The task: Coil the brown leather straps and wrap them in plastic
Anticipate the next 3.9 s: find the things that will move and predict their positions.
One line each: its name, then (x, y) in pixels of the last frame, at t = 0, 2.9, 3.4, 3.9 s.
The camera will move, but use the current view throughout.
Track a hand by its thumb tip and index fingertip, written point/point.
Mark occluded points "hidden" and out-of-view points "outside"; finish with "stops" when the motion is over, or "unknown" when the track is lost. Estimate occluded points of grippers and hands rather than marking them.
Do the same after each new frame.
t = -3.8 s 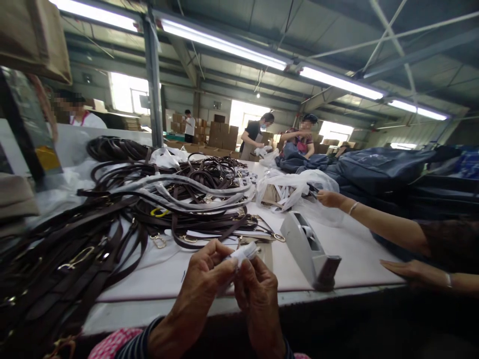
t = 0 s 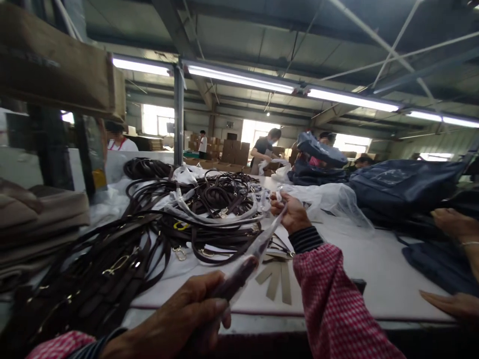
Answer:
brown strap in plastic sleeve: (251, 259) (343, 307) (306, 297) (315, 295)
right hand: (274, 185)/(270, 191) (360, 260)/(315, 240) (306, 291)/(289, 284) (315, 291)/(300, 273)

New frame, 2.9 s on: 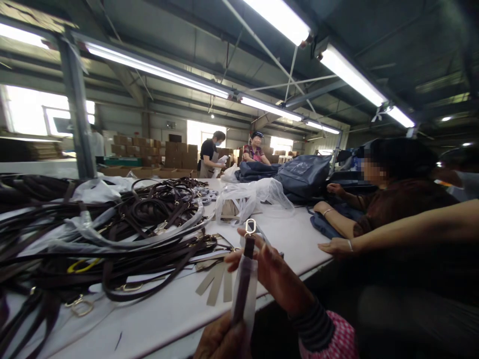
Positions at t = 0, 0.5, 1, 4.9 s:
brown strap in plastic sleeve: (244, 289) (221, 293) (233, 287) hidden
right hand: (262, 241)/(237, 233) (228, 285)/(216, 284) (241, 279)/(229, 268) unknown

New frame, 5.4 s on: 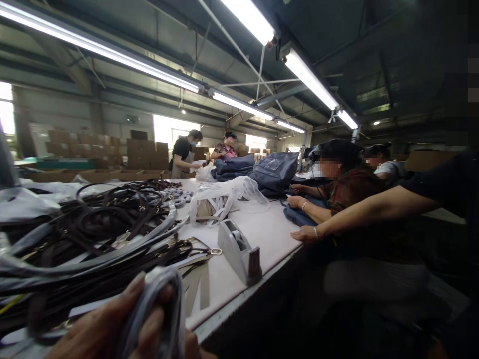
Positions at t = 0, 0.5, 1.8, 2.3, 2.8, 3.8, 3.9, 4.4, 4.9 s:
brown strap in plastic sleeve: hidden (161, 337) (148, 343) (115, 355) (115, 352) (127, 334) (123, 328) (105, 341) (114, 320)

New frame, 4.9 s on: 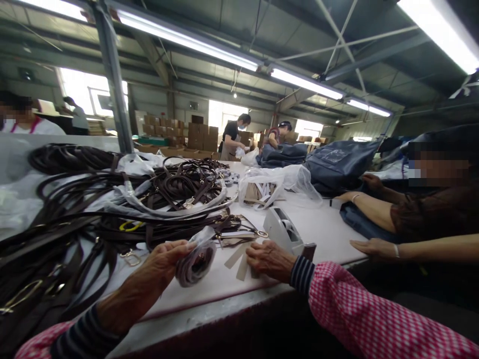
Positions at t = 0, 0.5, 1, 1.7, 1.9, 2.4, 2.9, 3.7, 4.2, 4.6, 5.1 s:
brown strap in plastic sleeve: (193, 260) (200, 248) (193, 240) (204, 248) (207, 252) (200, 259) (202, 272) hidden hidden (230, 300) (239, 271)
tan and white paper strip: (251, 249) (241, 241) (225, 249) (215, 254) (214, 256) (208, 269) (206, 268) hidden hidden hidden (249, 267)
right hand: (252, 261)/(252, 265) (237, 239)/(244, 246) (227, 250)/(234, 258) (212, 258)/(212, 268) (213, 257)/(213, 270) (221, 277)/(205, 276) (204, 284)/(206, 293) unknown

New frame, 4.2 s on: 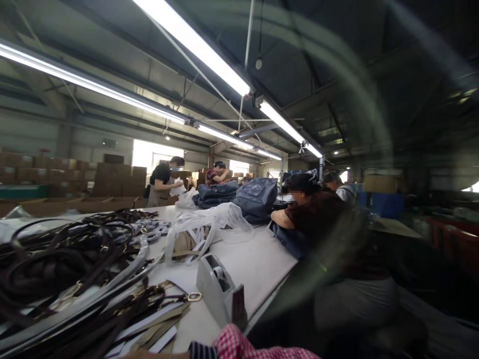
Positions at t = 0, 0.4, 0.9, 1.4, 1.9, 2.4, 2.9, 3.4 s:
piece of clear tape: hidden hidden hidden hidden (229, 289) (241, 297) (249, 334) outside

